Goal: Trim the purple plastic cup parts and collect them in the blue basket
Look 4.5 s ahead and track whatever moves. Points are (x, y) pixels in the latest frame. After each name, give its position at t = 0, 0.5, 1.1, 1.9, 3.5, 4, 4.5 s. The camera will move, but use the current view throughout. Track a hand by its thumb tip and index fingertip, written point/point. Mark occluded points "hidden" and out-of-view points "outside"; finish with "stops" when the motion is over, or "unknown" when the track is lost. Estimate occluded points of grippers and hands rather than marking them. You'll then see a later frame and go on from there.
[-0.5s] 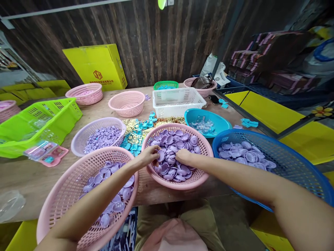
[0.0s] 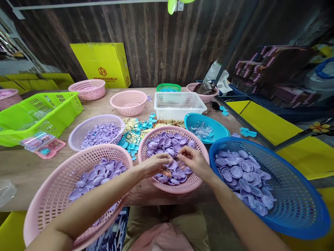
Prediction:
purple plastic cup part: (172, 165) (180, 172) (178, 170) (176, 171) (190, 166) (189, 168) hidden
left hand: (175, 162)/(172, 161) (182, 170)/(180, 168) (174, 171)/(179, 166) (173, 174)/(175, 174) (110, 137)/(111, 132) unknown
right hand: (178, 155)/(179, 157) (181, 165)/(178, 163) (181, 172)/(179, 173) (179, 172)/(179, 179) (194, 162)/(193, 164) (194, 167)/(191, 167) (186, 165)/(185, 166)

